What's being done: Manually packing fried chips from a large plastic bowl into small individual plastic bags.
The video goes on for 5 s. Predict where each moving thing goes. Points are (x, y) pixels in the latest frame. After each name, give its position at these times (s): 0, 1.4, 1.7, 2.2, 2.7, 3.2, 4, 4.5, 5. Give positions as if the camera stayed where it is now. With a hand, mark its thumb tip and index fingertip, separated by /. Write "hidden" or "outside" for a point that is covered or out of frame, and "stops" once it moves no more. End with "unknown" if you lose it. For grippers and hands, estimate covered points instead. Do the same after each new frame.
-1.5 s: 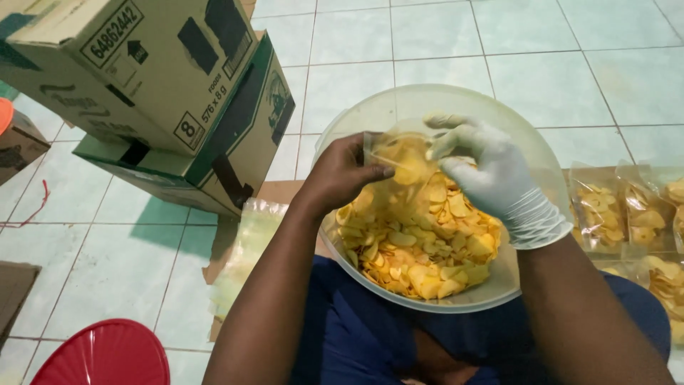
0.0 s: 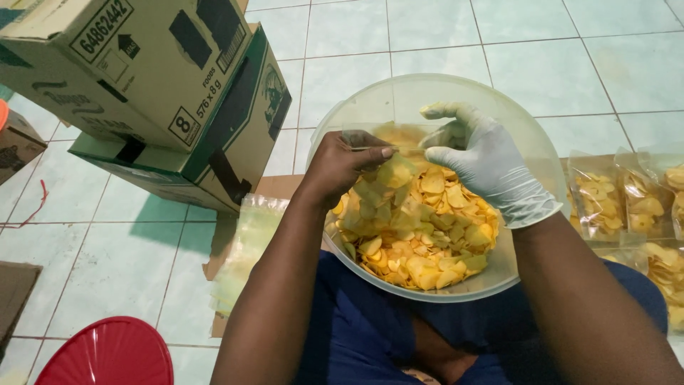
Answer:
right hand: (421, 160)/(426, 113) (412, 159)/(424, 109) (409, 160)/(422, 108) (413, 159)/(429, 87) (414, 157)/(430, 85) (424, 154)/(435, 86) (412, 162)/(419, 93) (411, 159)/(419, 97) (398, 159)/(407, 102)

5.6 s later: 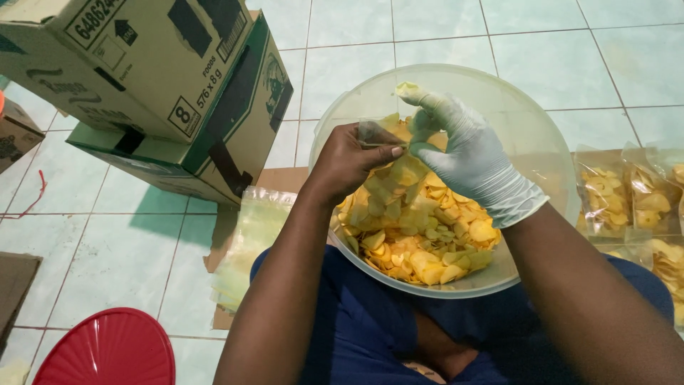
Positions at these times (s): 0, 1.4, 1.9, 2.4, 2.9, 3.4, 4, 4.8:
left hand: (403, 153)/(395, 145) (403, 155)/(398, 144) (398, 154)/(394, 144) (391, 145)/(393, 144) (391, 149)/(394, 146) (393, 152)/(394, 146) (390, 152)/(390, 147) (375, 137)/(375, 143)
right hand: (416, 148)/(406, 94) (412, 147)/(398, 96) (415, 145)/(393, 89) (430, 147)/(404, 85) (423, 149)/(402, 86) (414, 146)/(396, 83) (408, 145)/(387, 83) (460, 146)/(426, 80)

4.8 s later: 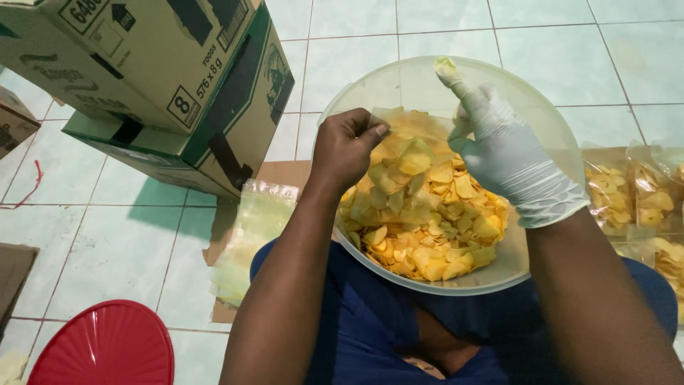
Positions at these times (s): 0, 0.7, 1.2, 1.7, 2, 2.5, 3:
clear plastic bag filled with chips: (404, 171) (415, 154) (520, 133) outside outside outside outside
left hand: (383, 130)/(383, 136) (372, 92)/(381, 96) (470, 32)/(479, 39) outside outside outside outside
right hand: (471, 141)/(439, 72) (448, 128)/(461, 81) (569, 83)/(565, 64) outside outside outside outside

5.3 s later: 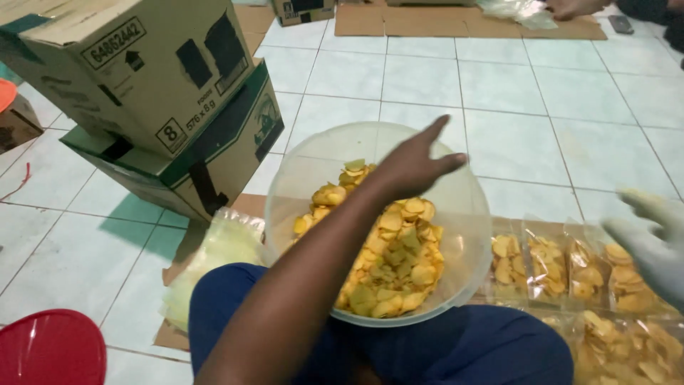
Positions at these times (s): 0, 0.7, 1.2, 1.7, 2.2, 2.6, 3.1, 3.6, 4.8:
empty clear plastic bag: hidden hidden hidden hidden hidden hidden (213, 254) (221, 242) (216, 240)
left hand: (464, 158)/(443, 117) (354, 183)/(357, 154) (352, 176)/(355, 150) (348, 179)/(351, 154) (353, 179)/(354, 155) (316, 164)/(318, 136) (201, 245)/(192, 225) (217, 258)/(198, 246) (218, 257)/(198, 243)
right hand: (593, 214)/(611, 184) (435, 204)/(442, 175) (431, 209)/(439, 184) (431, 211)/(436, 187) (431, 212)/(439, 184) (385, 192)/(390, 162) (203, 195)/(200, 177) (231, 230)/(234, 223) (225, 222)/(218, 217)

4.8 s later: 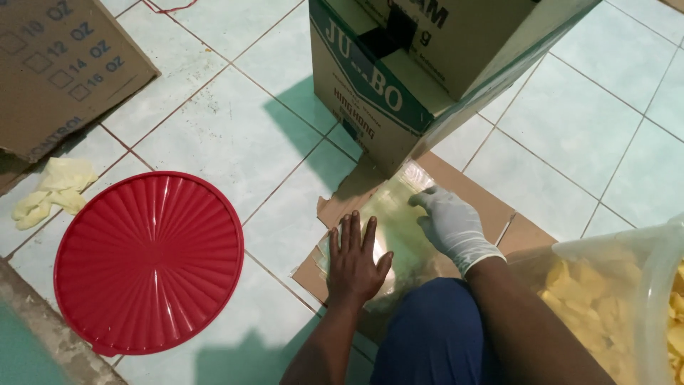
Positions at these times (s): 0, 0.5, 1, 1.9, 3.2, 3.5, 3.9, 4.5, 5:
empty clear plastic bag: (395, 230) (416, 239) outside outside outside outside outside outside outside
left hand: (390, 253)/(371, 218) (414, 253)/(383, 210) outside outside outside outside outside outside outside
right hand: (421, 221)/(413, 205) (450, 227)/(444, 216) outside outside outside outside outside outside outside

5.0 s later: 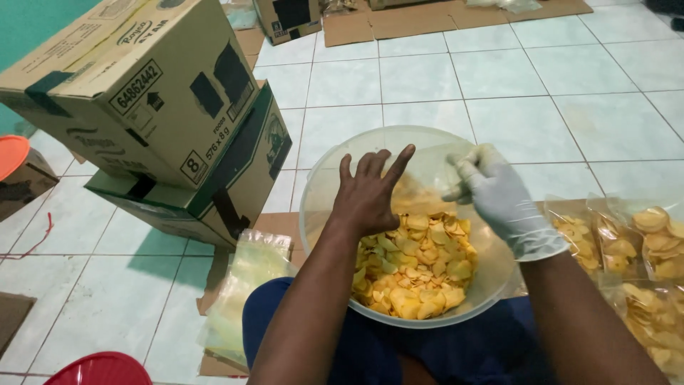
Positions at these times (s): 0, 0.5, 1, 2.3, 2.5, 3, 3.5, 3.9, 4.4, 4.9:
empty clear plastic bag: (417, 187) (431, 183) (429, 191) (401, 155) (390, 143) (306, 98) (306, 132) (306, 160) (305, 167) (305, 175)
left hand: (390, 217)/(411, 149) (385, 229)/(383, 148) (374, 204)/(379, 154) (402, 189)/(381, 112) (396, 181)/(377, 96) (327, 132)/(296, 45) (308, 181)/(294, 93) (320, 196)/(306, 115) (329, 206)/(307, 129) (328, 208)/(313, 135)
right hand: (458, 156)/(461, 164) (491, 154)/(486, 158) (490, 157)/(491, 165) (476, 133)/(467, 124) (432, 212)/(428, 202) (388, 239)/(382, 232) (367, 283)/(330, 255) (363, 285)/(336, 267) (362, 296)/(343, 273) (401, 285)/(376, 275)

